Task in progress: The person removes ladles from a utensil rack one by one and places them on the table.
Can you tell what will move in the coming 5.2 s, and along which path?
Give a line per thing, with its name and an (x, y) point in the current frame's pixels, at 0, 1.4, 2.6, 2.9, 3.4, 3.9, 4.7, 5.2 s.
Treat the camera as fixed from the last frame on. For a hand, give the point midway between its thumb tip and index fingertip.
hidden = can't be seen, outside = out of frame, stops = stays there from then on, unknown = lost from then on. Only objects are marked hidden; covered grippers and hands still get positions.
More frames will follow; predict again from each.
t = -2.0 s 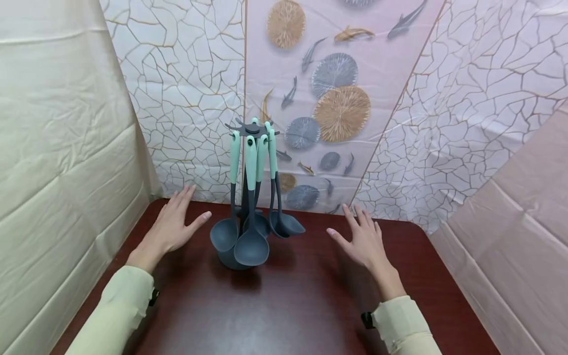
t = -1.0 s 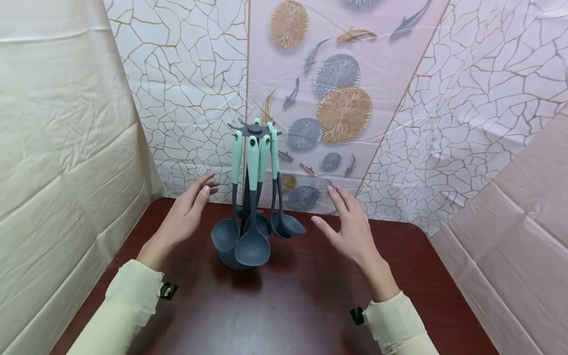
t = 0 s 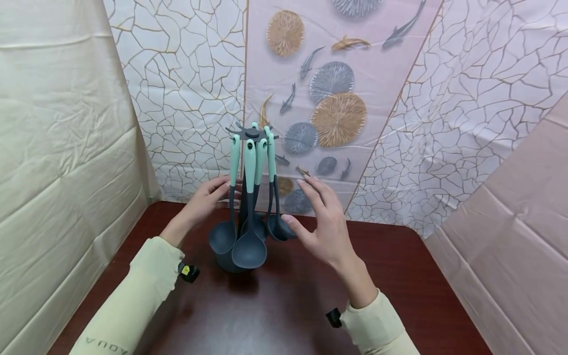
gray ladle with mint handle: (250, 205) (260, 205) (266, 194) (267, 195) (265, 199) (267, 199) (272, 201) (277, 204)
gray ladle with mint handle: (257, 194) (274, 189) hidden hidden hidden hidden hidden (272, 187)
left hand: (244, 181) (259, 192) stops
right hand: (297, 198) (265, 211) (279, 181) (273, 179) (269, 182) (271, 184) (276, 187) (281, 189)

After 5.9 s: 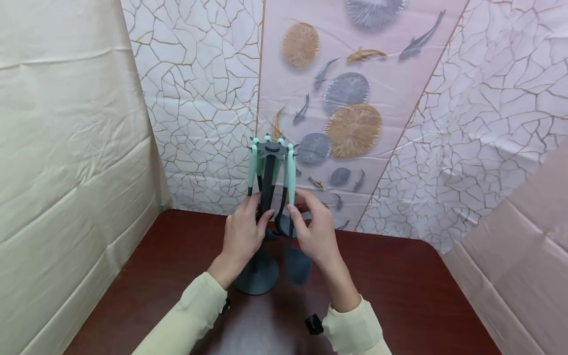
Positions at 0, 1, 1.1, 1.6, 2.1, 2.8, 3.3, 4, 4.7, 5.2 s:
gray ladle with mint handle: (292, 216) (297, 218) (298, 219) (300, 219) (308, 218) (319, 223) (337, 222) (353, 226) (368, 228) (369, 221)
right hand: (293, 198) (300, 219) (301, 219) (305, 220) (313, 216) (320, 221) (341, 216) (360, 213) (369, 213) (361, 206)

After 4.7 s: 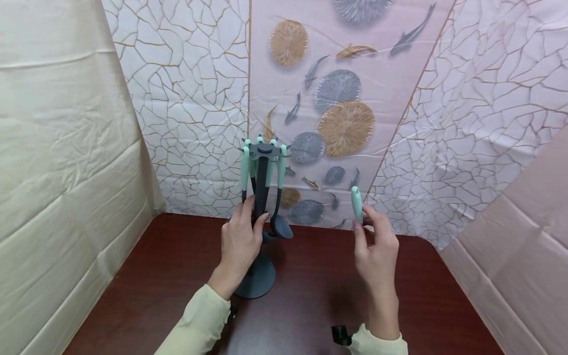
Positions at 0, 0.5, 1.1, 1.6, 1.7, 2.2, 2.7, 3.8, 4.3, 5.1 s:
gray ladle with mint handle: (362, 228) (363, 221) (362, 208) (356, 209) (356, 210) (352, 217) (349, 226) (346, 237) stops
right hand: (363, 213) (355, 205) (346, 199) (338, 202) (337, 204) (332, 212) (331, 221) (326, 231) stops

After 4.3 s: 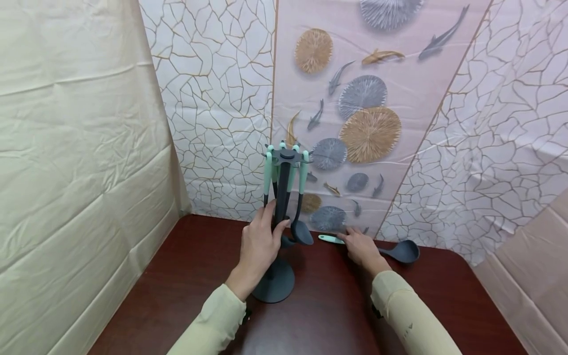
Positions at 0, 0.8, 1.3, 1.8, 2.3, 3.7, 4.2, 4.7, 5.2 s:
gray ladle with mint handle: (368, 247) (366, 245) (367, 247) (368, 248) (367, 248) (362, 261) stops
right hand: (347, 240) (348, 243) (348, 242) (347, 243) (344, 240) (318, 183) (311, 171) (308, 166) (307, 165)

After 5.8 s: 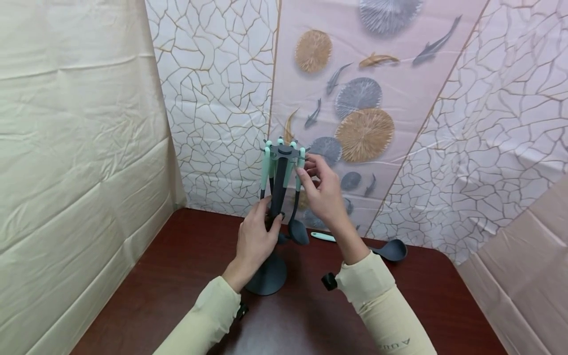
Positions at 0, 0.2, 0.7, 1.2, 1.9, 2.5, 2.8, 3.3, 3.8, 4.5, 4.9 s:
gray ladle with mint handle: (296, 199) (296, 200) (297, 202) (297, 205) (301, 204) (304, 202) (305, 201) (308, 201) (313, 200) (318, 198) (325, 201)
left hand: (284, 205) (284, 198) (286, 190) stops
right hand: (304, 162) (305, 163) (304, 164) (305, 170) (308, 167) (309, 164) (310, 164) (313, 164) (316, 164) (320, 165) (324, 170)

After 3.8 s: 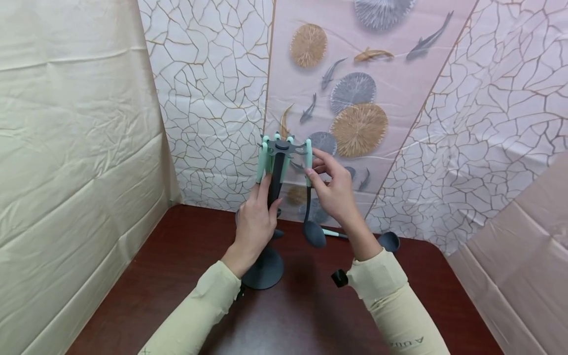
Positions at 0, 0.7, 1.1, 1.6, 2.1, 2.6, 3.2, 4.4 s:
gray ladle with mint handle: (309, 195) (314, 193) (321, 195) (324, 198) (333, 201) (343, 205) (347, 213) (356, 231)
right hand: (312, 159) (316, 160) (320, 165) (322, 170) (327, 175) (334, 180) (332, 190) (331, 213)

